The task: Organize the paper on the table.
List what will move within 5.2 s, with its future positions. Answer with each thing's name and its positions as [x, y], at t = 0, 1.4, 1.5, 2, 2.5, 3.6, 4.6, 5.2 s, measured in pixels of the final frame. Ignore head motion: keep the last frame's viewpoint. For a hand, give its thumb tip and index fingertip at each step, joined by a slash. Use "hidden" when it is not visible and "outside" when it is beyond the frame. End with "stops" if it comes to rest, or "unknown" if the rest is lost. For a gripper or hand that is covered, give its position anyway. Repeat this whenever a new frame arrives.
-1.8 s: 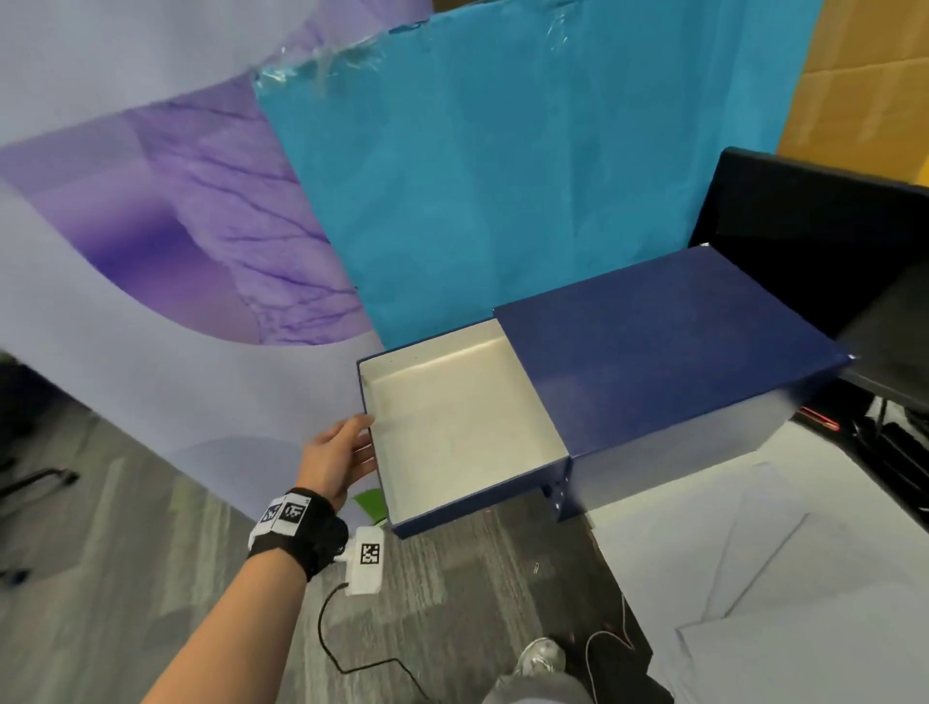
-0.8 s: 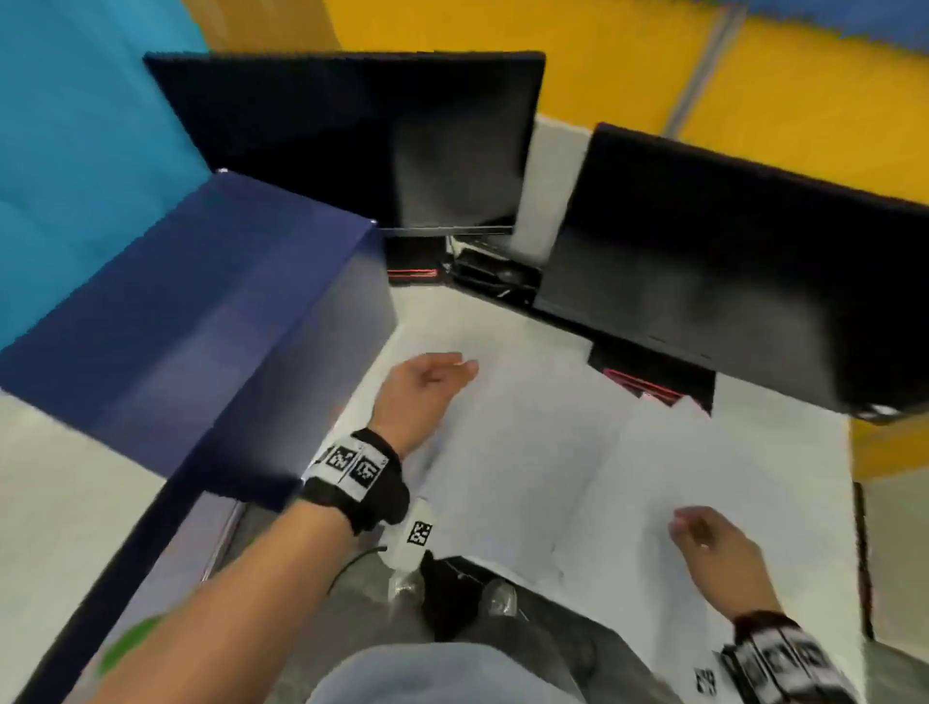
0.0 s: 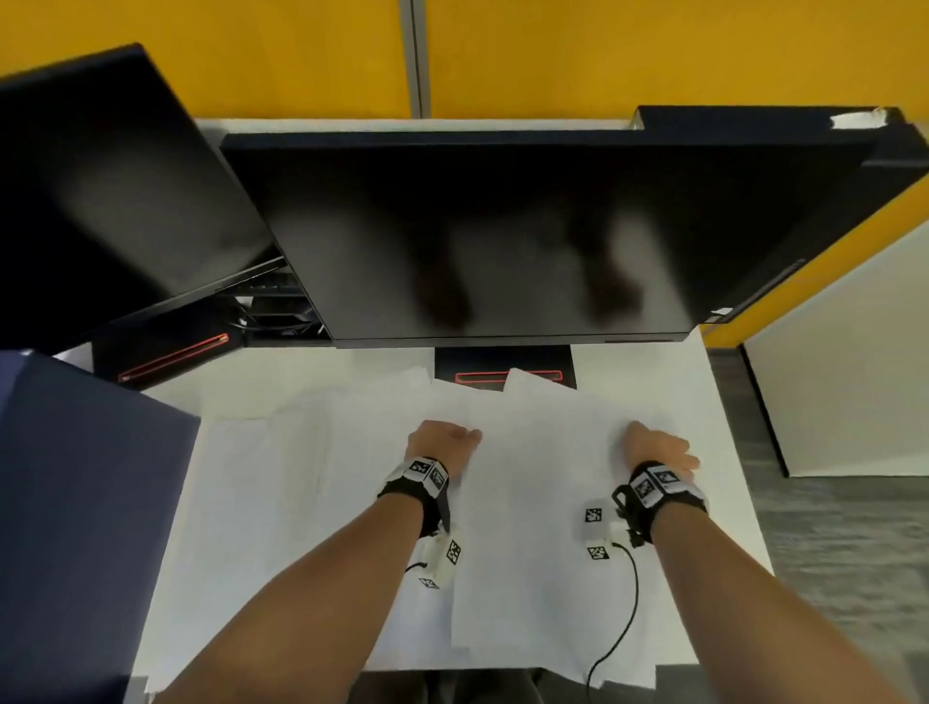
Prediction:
stack of white paper: [486, 523] [439, 529] [445, 527] [452, 529] [438, 531] [428, 521] [436, 528] [409, 537]
left hand: [480, 429]/[475, 454] [398, 491]/[355, 481] [409, 490]/[387, 493] [435, 501]/[401, 484] [355, 508]/[319, 499] [380, 533]/[371, 517] [381, 553]/[360, 576] [319, 488]/[297, 496]
right hand: [642, 433]/[671, 453] [572, 497]/[612, 481] [562, 497]/[595, 478] [560, 499]/[597, 499] [523, 521]/[553, 500] [503, 549]/[511, 536] [509, 555]/[543, 526] [469, 489]/[492, 469]

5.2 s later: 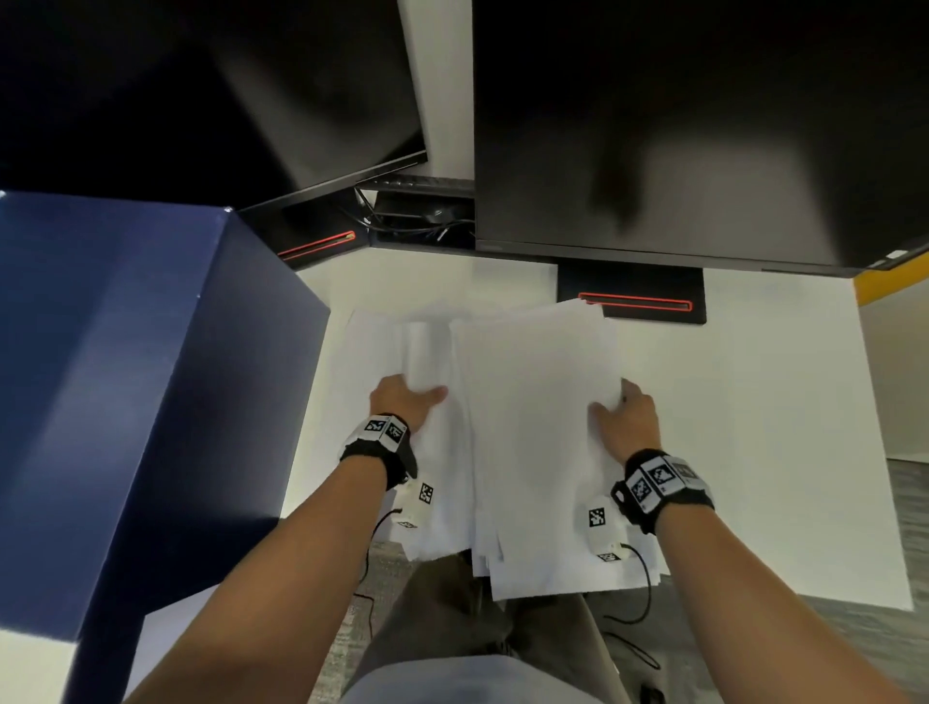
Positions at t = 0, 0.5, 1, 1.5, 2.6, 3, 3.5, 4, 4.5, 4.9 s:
stack of white paper: [520, 443] [531, 447] [524, 452] [520, 461] [492, 451] [484, 446] [482, 447] [483, 432] [491, 420] [495, 442]
left hand: [446, 384]/[419, 390] [469, 380]/[463, 392] [451, 465]/[448, 463] [443, 448]/[436, 455] [401, 416]/[383, 421] [419, 410]/[396, 408] [306, 342]/[272, 352] [460, 437]/[441, 418] [461, 412]/[446, 387] [435, 362]/[397, 366]
right hand: [591, 404]/[608, 391] [594, 408]/[613, 390] [581, 478]/[608, 438] [612, 457]/[637, 449] [576, 443]/[588, 422] [537, 445]/[581, 416] [537, 443]/[589, 410] [536, 409]/[553, 400] [563, 390]/[547, 398] [603, 386]/[618, 395]

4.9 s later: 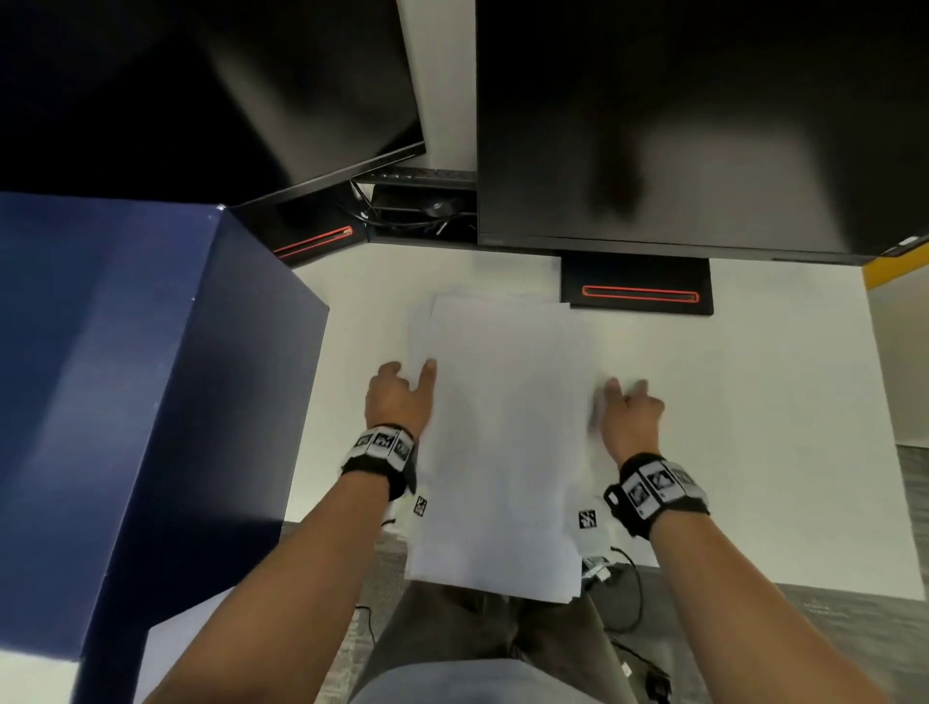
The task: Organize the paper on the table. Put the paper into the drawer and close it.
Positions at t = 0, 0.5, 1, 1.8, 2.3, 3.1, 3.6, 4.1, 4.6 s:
stack of white paper: [501, 440] [506, 430] [502, 434] [498, 435] [529, 351] [586, 284] [596, 334] [594, 368] [588, 328]
left hand: [438, 360]/[398, 364] [449, 323]/[442, 337] [439, 414]/[435, 428] [479, 390]/[439, 377] [456, 356]/[448, 338] [495, 298]/[474, 257] [502, 315]/[489, 283] [490, 270]/[494, 266] [532, 325]/[511, 308]
right hand: [610, 381]/[624, 389] [558, 345]/[587, 341] [557, 436]/[576, 416] [516, 397]/[572, 381] [577, 375]/[584, 349] [658, 311]/[706, 279] [664, 349]/[704, 325] [720, 291]/[709, 303] [625, 343]/[650, 329]

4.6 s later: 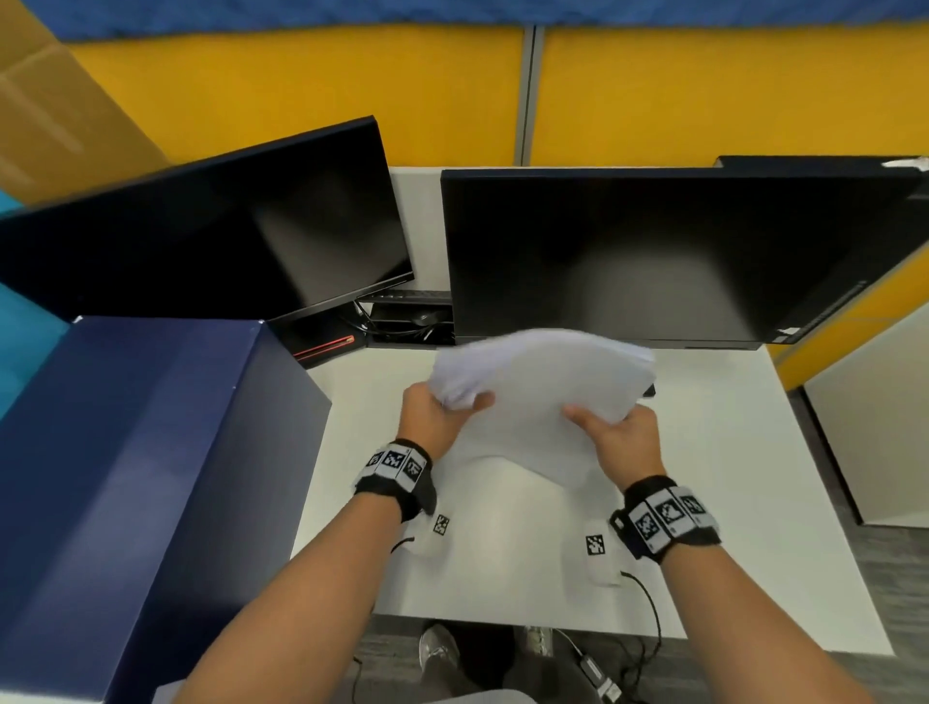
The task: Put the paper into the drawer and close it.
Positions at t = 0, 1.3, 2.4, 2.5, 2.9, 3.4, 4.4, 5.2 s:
stack of white paper: [537, 399] [560, 413] [563, 389] [557, 396] [563, 375] [557, 400] [554, 417] [553, 377]
left hand: [495, 399]/[479, 387] [510, 410]/[494, 409] [549, 371]/[537, 327] [470, 381]/[429, 304] [476, 398]/[457, 384] [478, 412]/[466, 396] [456, 409]/[454, 403] [468, 387]/[463, 374]
right hand: [566, 410]/[581, 397] [602, 421]/[617, 414] [614, 368]/[610, 368] [646, 384]/[643, 361] [656, 413]/[665, 398] [642, 437]/[647, 424] [641, 417]/[652, 418] [636, 401]/[649, 394]

